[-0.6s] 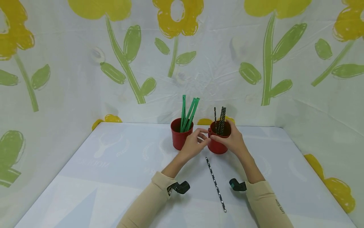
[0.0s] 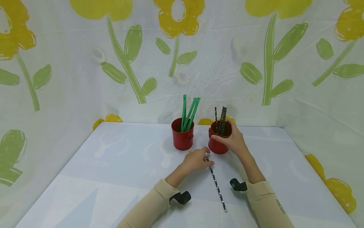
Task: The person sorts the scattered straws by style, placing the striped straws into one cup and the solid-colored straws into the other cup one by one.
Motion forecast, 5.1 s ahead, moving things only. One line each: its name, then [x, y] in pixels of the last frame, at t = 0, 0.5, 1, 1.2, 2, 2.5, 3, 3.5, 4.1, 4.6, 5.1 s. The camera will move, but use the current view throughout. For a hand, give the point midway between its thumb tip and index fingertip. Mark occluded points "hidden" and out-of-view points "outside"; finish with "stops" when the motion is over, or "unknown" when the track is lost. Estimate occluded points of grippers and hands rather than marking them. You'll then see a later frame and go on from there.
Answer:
black straw with white pattern: [216, 184] [216, 185] [207, 187] [202, 185] [196, 179] [200, 175] [198, 170] [204, 164] [207, 150] [210, 133] [214, 111]
left hand: [211, 159] [213, 166] [209, 168] [206, 167] [205, 169] [209, 167] [210, 163] [212, 155] [210, 142] [214, 122] [213, 100]

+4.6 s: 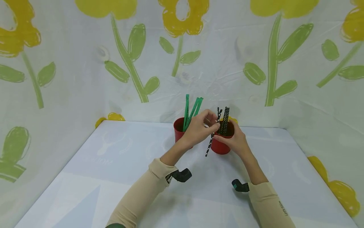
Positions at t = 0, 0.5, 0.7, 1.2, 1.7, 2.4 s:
black straw with white pattern: [213, 133] [218, 111] [217, 112] [219, 119] [221, 121] [220, 124]
left hand: [217, 122] [216, 100] [215, 101] [218, 109] [222, 111] [220, 111]

